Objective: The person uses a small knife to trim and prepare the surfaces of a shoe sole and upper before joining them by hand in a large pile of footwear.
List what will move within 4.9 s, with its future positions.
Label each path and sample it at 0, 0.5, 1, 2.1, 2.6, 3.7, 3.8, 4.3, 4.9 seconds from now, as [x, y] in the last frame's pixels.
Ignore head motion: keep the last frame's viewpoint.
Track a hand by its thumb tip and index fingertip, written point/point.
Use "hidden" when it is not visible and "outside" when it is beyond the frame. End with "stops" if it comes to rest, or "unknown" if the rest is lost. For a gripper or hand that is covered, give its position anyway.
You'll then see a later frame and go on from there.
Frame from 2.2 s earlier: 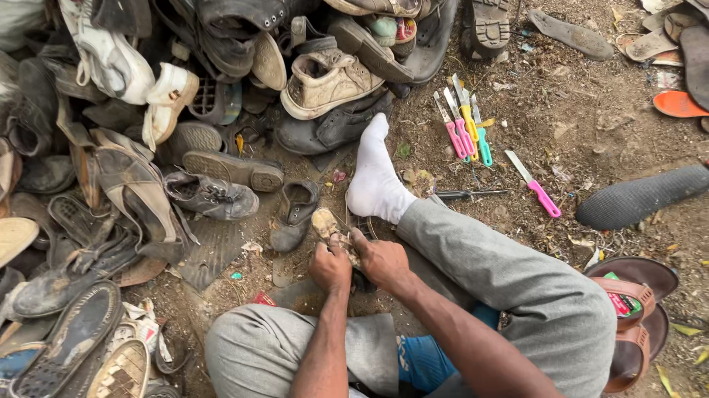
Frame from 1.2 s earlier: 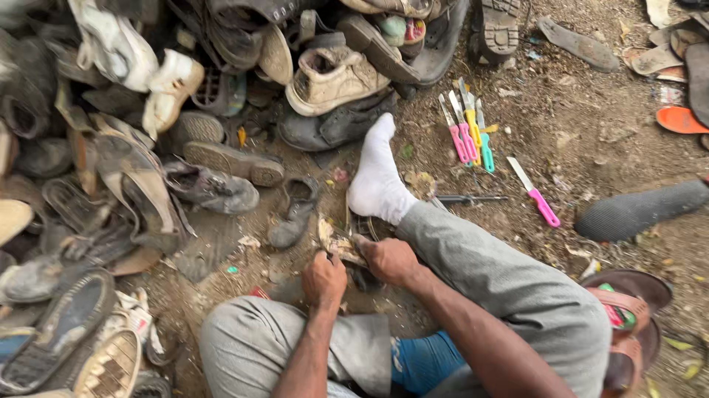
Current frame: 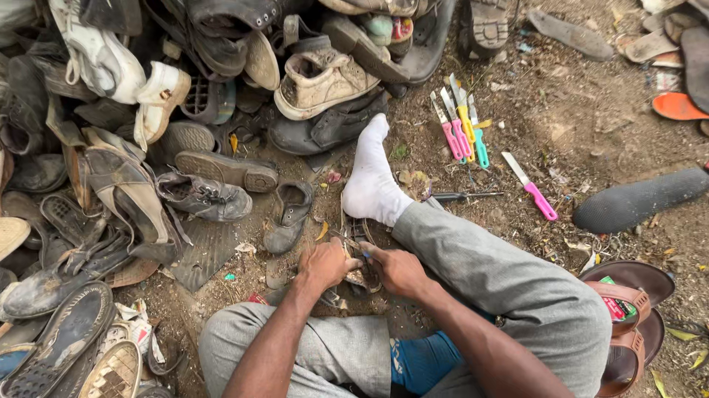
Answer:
blue-handled knife: [361, 252] [365, 256] [360, 266] [372, 276] [382, 282] [337, 245] [340, 243] outside [418, 212]
worn tan insole: [341, 269] [350, 266] [349, 280] [352, 291] [342, 297] [312, 264] [315, 264] hidden hidden
dark grid-patterned sole with pale rim: [359, 243] [359, 243] [359, 243] [359, 243] [359, 243] [359, 243] [359, 243] [353, 261] outside
left hand: [359, 265]/[334, 254] [348, 264]/[337, 262] [349, 276]/[337, 278] [343, 293]/[344, 291] [345, 304]/[349, 299] [314, 273]/[314, 271] [315, 276]/[316, 268] [356, 264]/[339, 265] outside
right hand: [371, 261]/[361, 242] [387, 283]/[368, 251] [388, 298]/[370, 266] [395, 292]/[377, 272] [405, 300]/[395, 289] [321, 284]/[327, 271] [323, 285]/[333, 277] [528, 156]/[527, 162] [406, 228]/[408, 245]

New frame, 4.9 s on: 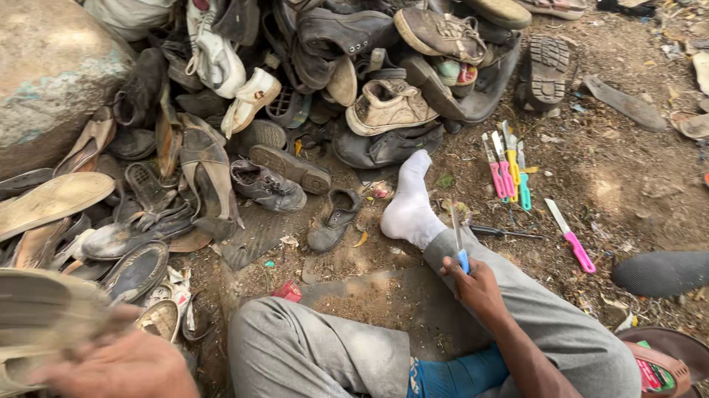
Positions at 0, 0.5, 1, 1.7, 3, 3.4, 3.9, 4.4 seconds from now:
blue-handled knife: [460, 245] [453, 244] [443, 242] [405, 277] [369, 266] [372, 276] [382, 290] [403, 293]
small black strap shoe: [333, 220] [333, 220] [361, 244] [362, 252] [367, 247] [372, 251] [383, 259] [398, 267]
left hand: [86, 339]/[79, 309] [329, 207]/[326, 204] [359, 256]/[341, 251] [368, 250]/[355, 250] [360, 263]/[357, 264] [365, 266]/[360, 263] [382, 274]/[382, 271] [395, 279]/[398, 277]
right hand: [446, 258]/[444, 275] [443, 258]/[447, 273] [445, 251]/[442, 274] [413, 291]/[414, 282] [378, 291]/[373, 268] [374, 284]/[373, 280] [382, 295]/[381, 291] [395, 308]/[404, 293]

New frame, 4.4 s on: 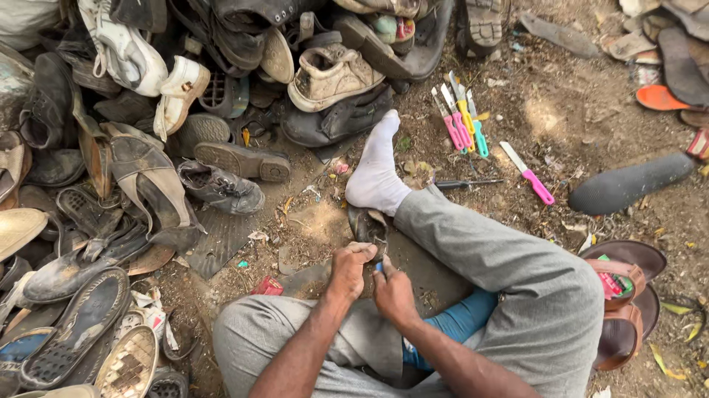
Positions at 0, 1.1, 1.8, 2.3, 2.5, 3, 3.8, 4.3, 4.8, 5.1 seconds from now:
blue-handled knife: [380, 260] [378, 258] [373, 262] [395, 261] [397, 256] [392, 244] [372, 238] [364, 245] [364, 235] [369, 267]
small black strap shoe: [368, 234] [381, 229] [383, 226] [379, 230] [375, 230] [343, 219] [342, 221] [344, 223] [340, 225] [338, 229]
left hand: [370, 248]/[372, 245] [390, 245]/[389, 238] [389, 221]/[388, 215] [385, 250]/[384, 249] [390, 255]/[385, 248] [362, 228]/[352, 233] [357, 219]/[352, 224] [357, 218]/[352, 221] [344, 208]/[342, 212] [333, 210]/[337, 214]
right hand: [374, 276]/[381, 259] [376, 263]/[374, 276] [369, 277]/[372, 285] [394, 268]/[396, 281] [396, 258]/[400, 266] [398, 258]/[393, 254] [374, 241]/[375, 238] [368, 253]/[367, 251] [367, 242]/[367, 240] [373, 274]/[374, 268]

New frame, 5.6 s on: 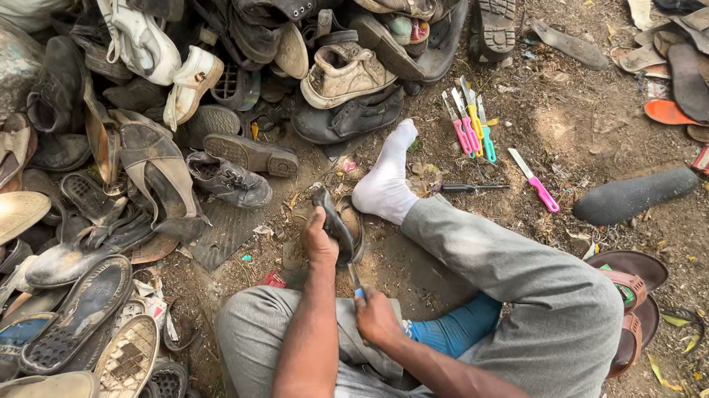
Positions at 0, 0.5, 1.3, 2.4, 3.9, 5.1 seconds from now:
blue-handled knife: [357, 285] [385, 261] [351, 222] [370, 175] [368, 220] [367, 240]
small black strap shoe: [337, 227] [333, 225] [332, 227] [336, 231] [338, 237] [340, 255]
small dark brown insole: hidden hidden hidden [353, 198] [605, 24] [605, 24]
left hand: [318, 209]/[324, 207] [301, 214]/[312, 206] [304, 212]/[311, 211] [306, 210]/[318, 211] [330, 230]/[322, 232] [338, 260]/[331, 259]
right hand: [355, 295]/[356, 296] [382, 277]/[390, 265] [349, 237]/[354, 237] [374, 191]/[381, 197] [373, 226]/[370, 215] [381, 250]/[366, 235]

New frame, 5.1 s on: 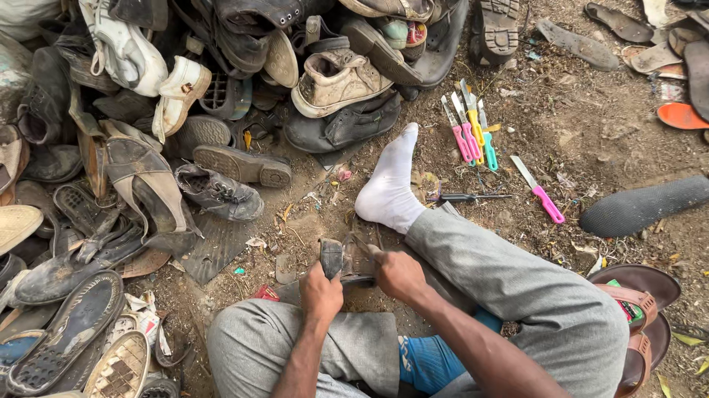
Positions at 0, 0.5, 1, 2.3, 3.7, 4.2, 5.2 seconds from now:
blue-handled knife: [369, 250] [364, 276] [375, 291] [523, 177] [428, 213] [375, 257] [351, 253]
small black strap shoe: [341, 264] [321, 286] [332, 309] hidden hidden hidden hidden
dusty dark lace-up shoe: [219, 192] [219, 192] [219, 192] [219, 192] [333, 234] [339, 233] [347, 234]
left hand: [339, 270]/[332, 269] [316, 305]/[305, 296] [331, 334]/[319, 320] [371, 242]/[365, 245] [329, 257]/[322, 243] [335, 252]/[331, 248] [338, 245]/[338, 252]
right hand: [383, 261]/[368, 244] [382, 291]/[369, 284] [399, 310]/[371, 284] [505, 197]/[506, 210] [420, 230]/[429, 216] [389, 274]/[385, 256] [361, 268]/[358, 260]

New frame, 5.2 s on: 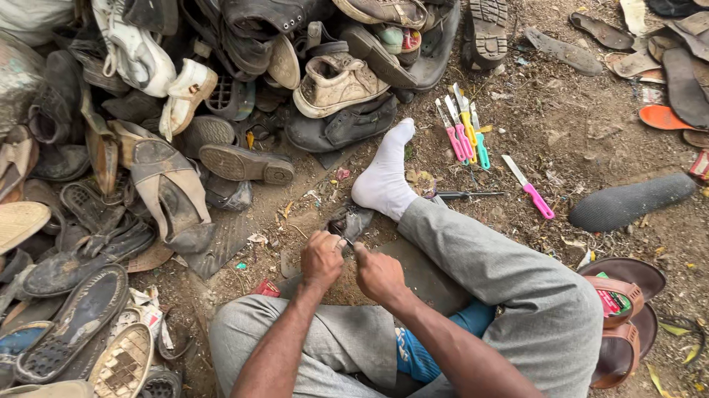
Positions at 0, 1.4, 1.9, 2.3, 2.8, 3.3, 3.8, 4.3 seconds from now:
blue-handled knife: [351, 245] [375, 275] [376, 290] [381, 271] [376, 299] [389, 260] [377, 250] [376, 255]
dusty dark lace-up shoe: [348, 228] [369, 236] [376, 239] [377, 238] [373, 240] [348, 229] [335, 232] [331, 238]
left hand: [338, 239]/[338, 246] [371, 246]/[374, 244] [370, 244]/[375, 244] [375, 242]/[379, 244] [369, 267]/[371, 253] [386, 246]/[378, 247] [374, 227]/[371, 224] [361, 202]/[358, 211]
right hand: [362, 260]/[359, 253] [375, 283]/[378, 279] [373, 295]/[377, 279] [376, 269]/[382, 258] [371, 306]/[370, 295] [393, 271]/[392, 257] [379, 260]/[379, 244] [374, 259]/[373, 243]

